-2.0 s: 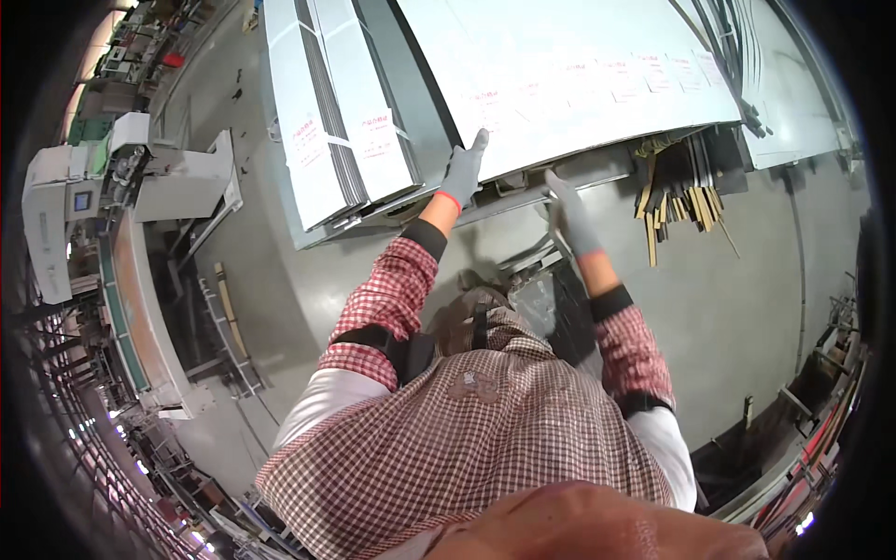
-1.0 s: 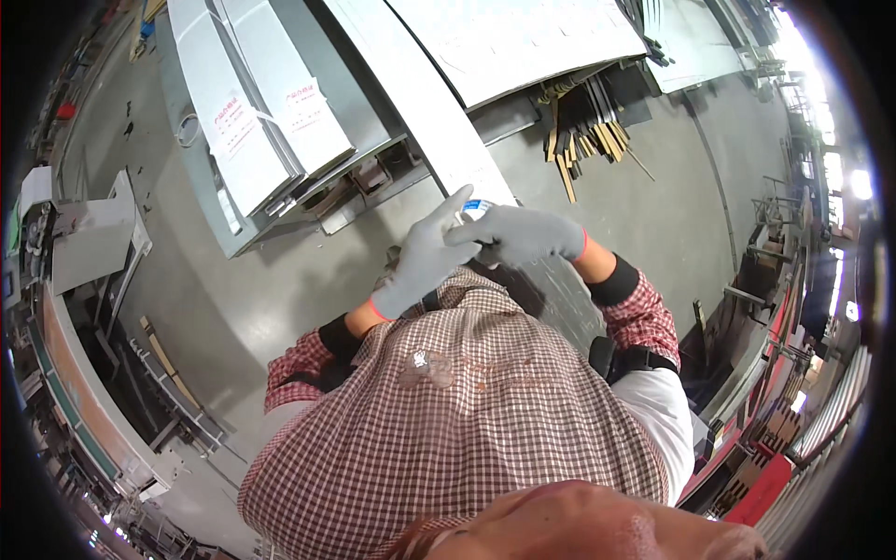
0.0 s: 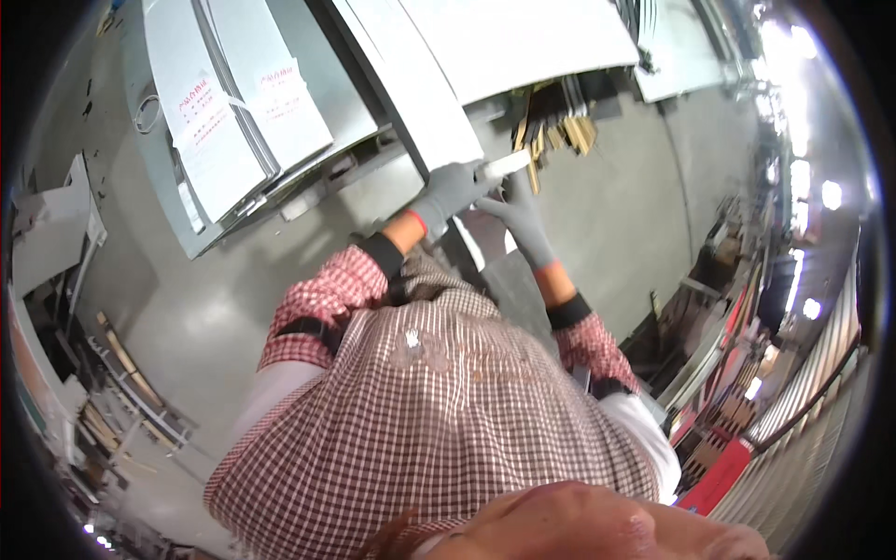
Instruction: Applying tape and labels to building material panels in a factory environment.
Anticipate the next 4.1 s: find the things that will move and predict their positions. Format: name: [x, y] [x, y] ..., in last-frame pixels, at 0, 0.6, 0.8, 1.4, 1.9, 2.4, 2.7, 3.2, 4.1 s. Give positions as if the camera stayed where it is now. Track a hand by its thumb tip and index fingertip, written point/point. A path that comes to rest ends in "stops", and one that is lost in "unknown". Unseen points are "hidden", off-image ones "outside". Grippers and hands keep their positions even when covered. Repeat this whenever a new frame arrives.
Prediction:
white tape roll: [505, 165] [510, 203] [511, 212] hidden hidden [514, 174] [503, 157] [516, 202] hidden
bundle of long white panels: [413, 91] [417, 113] [433, 117] [448, 158] [448, 158] [448, 158] [448, 158] [473, 211] [509, 272]
left hand: [488, 183]/[485, 170] [451, 157]/[408, 135] [476, 255]/[454, 213] [413, 210]/[413, 196] [448, 206]/[453, 199] [496, 189]/[492, 179] [491, 192]/[488, 173] [482, 228]/[463, 207] [437, 233]/[437, 218]
right hand: [482, 197]/[493, 160] [487, 157]/[486, 149] [534, 226]/[521, 222] [477, 169]/[466, 159] [487, 167]/[496, 141] [505, 198]/[519, 162] [496, 173]/[495, 165] [520, 215]/[508, 210] [482, 192]/[474, 184]

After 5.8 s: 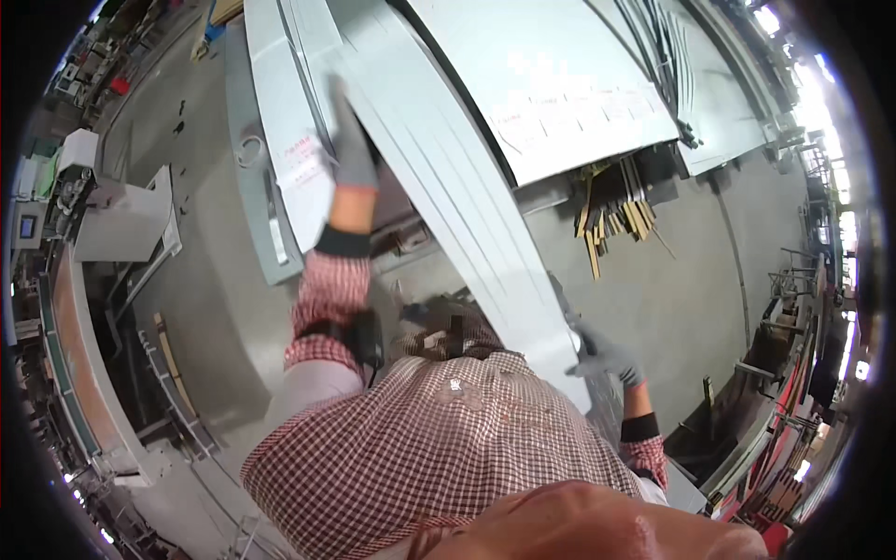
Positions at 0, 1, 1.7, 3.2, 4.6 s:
bundle of long white panels: [448, 196] [333, 74] stops
bundle of long white panels: [476, 70] [476, 70] [477, 89] [468, 127] [516, 158]
left hand: [338, 87]/[395, 88] [278, 128]/[267, 123] [502, 172]/[490, 185] [471, 244]/[489, 229] [526, 194]/[493, 186]
right hand: [572, 371]/[566, 321] [398, 112]/[401, 97] [600, 311]/[597, 316] [513, 220]/[509, 220] [568, 207]/[565, 204]

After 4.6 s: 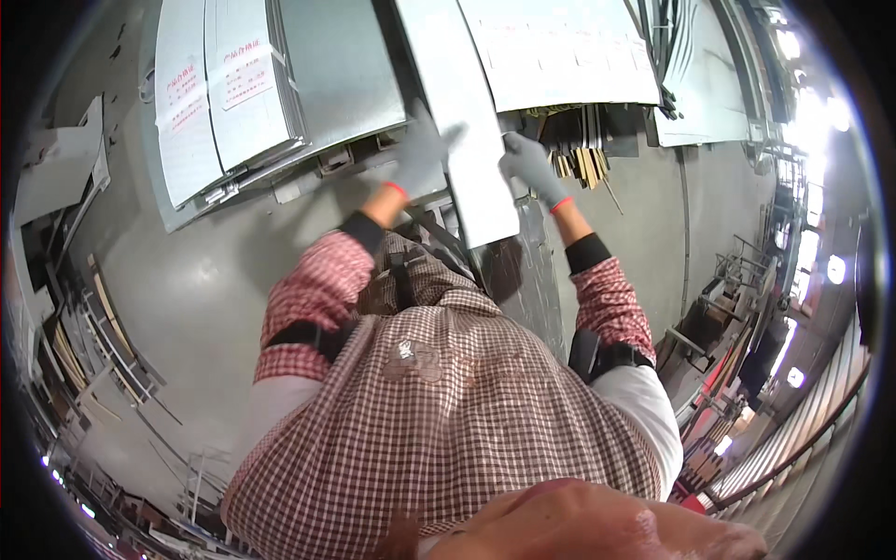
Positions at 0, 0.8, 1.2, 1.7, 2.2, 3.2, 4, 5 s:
white tape roll: hidden hidden [426, 193] [518, 187] [526, 160] [528, 171] [528, 209] [576, 231]
bundle of long white panels: [459, 91] [481, 154] [481, 154] [481, 154] [493, 181] [511, 269] [511, 269] [411, 71]
left hand: [463, 133]/[426, 118] [441, 203]/[448, 200] [427, 200]/[436, 194] [501, 198]/[505, 181] [494, 129]/[467, 125] [446, 208]/[446, 183] [503, 219]/[503, 208] [431, 19]/[423, 1]
right hand: [512, 155]/[510, 150] [496, 173]/[490, 162] [464, 211]/[501, 165] [508, 207]/[510, 182] [525, 164]/[522, 161] [525, 182]/[522, 176] [535, 223]/[551, 196] [582, 224]/[577, 212]

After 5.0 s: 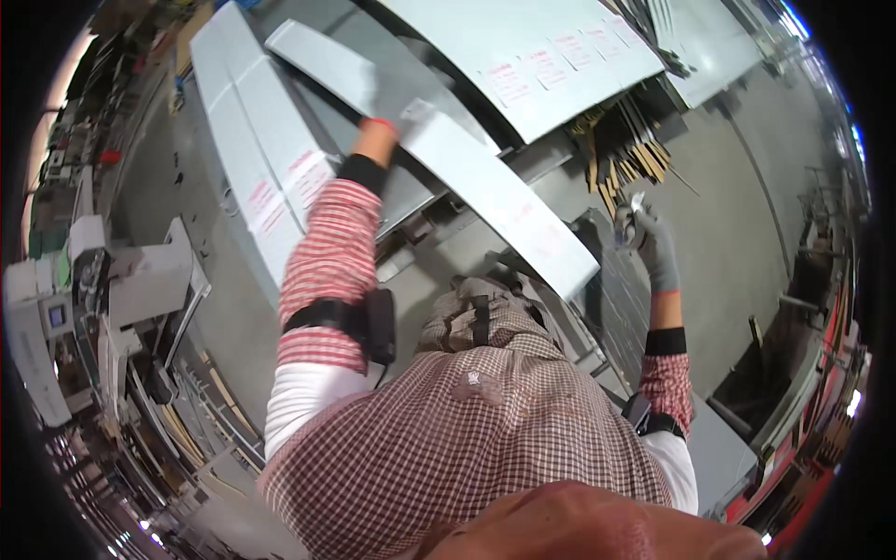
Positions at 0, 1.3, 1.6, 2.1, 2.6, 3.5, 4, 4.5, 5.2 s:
white tape roll: [633, 218] hidden hidden [602, 164] [591, 166] [575, 171] [589, 173] [619, 198] [596, 220]
bundle of long white panels: [427, 140] [333, 124] stops
bundle of long white panels: [469, 42] [457, 66] [512, 105] [514, 102] [514, 102] [514, 102] [530, 124] [566, 143] [566, 143]
left hand: [424, 87]/[409, 74] [499, 136]/[489, 139] [568, 212]/[565, 209] [573, 210]/[540, 170] [518, 205]/[516, 192] [577, 187]/[572, 170] [553, 178]/[528, 168] [561, 244]/[550, 206] [578, 214]/[584, 205]
right hand: [635, 209]/[627, 200] [638, 255]/[636, 258] [648, 246]/[651, 247] [616, 200]/[583, 184] [549, 166]/[543, 162] [583, 180]/[578, 162] [592, 175]/[591, 175] [620, 201]/[595, 196] [582, 212]/[586, 169]

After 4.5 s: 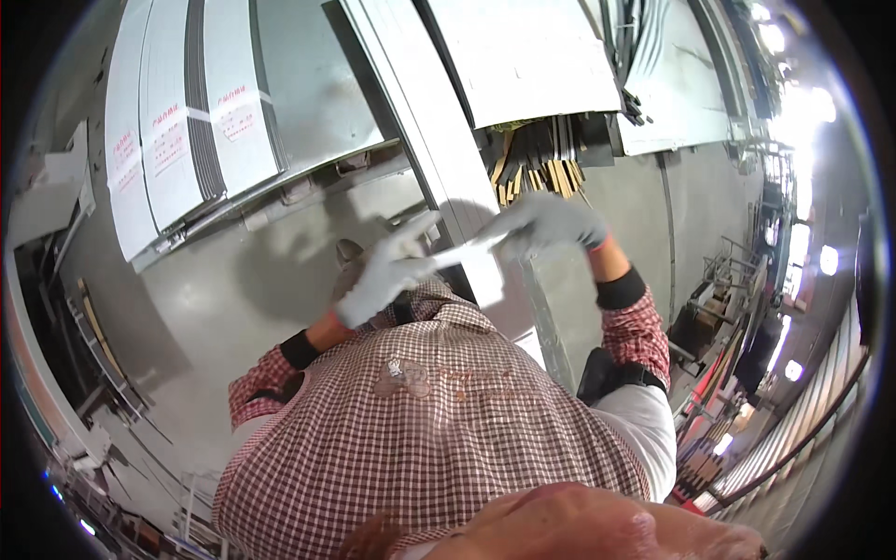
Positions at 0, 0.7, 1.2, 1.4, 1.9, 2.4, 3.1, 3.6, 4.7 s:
white tape roll: [512, 232] [481, 240] [522, 188] [522, 188] [523, 185] [524, 195] [524, 206] [515, 182] hidden
bundle of long white panels: [455, 161] [455, 161] [455, 161] [461, 199] [507, 282] [507, 282] [507, 282] [507, 282] [306, 0]
left hand: [429, 262]/[432, 214] [463, 227]/[474, 219] [495, 203]/[485, 169] [453, 168]/[424, 166] [462, 236]/[427, 194] [451, 223]/[449, 207] [500, 223]/[500, 209] [507, 217]/[499, 191] [165, 120]/[143, 103]
right hand: [511, 235]/[486, 221] [467, 227]/[490, 186] [513, 187]/[516, 187] [501, 175]/[497, 165] [518, 220]/[502, 214] [476, 193]/[471, 182] [495, 228]/[509, 192] [514, 185]/[517, 182] [360, 55]/[357, 43]

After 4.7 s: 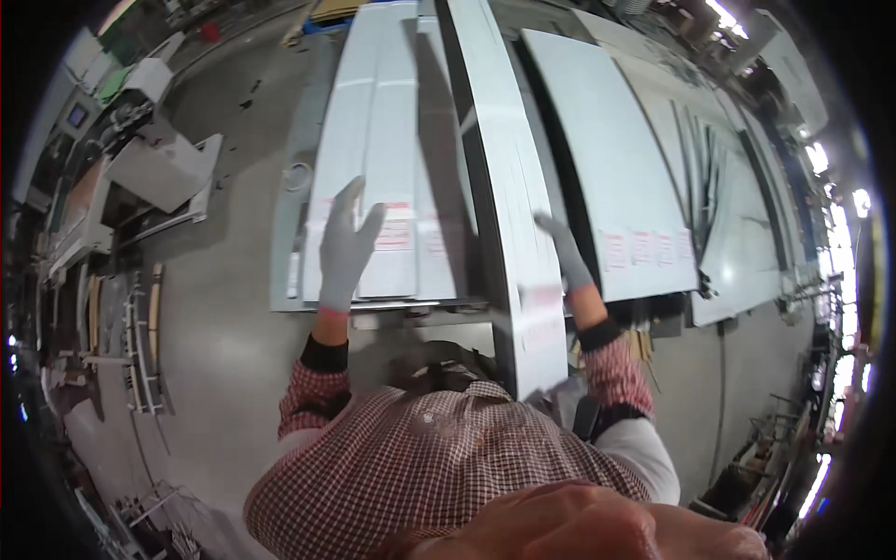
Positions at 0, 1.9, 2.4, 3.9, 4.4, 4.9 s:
white tape roll: hidden [631, 337] [650, 369] hidden [639, 351] [636, 337]
bundle of long white panels: [511, 168] [456, 168] stops
bundle of long white panels: [577, 154] [599, 279] [607, 251] [598, 285] [654, 308] [654, 308]
left hand: [384, 210]/[359, 181] [596, 395]/[586, 397] [596, 372]/[603, 336] [590, 330]/[581, 319] [591, 365]/[594, 339] [553, 351]/[555, 348]
right hand: [534, 224]/[527, 210] [619, 359]/[618, 347] [650, 370]/[635, 356] [626, 337]/[622, 330] [642, 360]/[624, 346] [607, 335]/[622, 318]

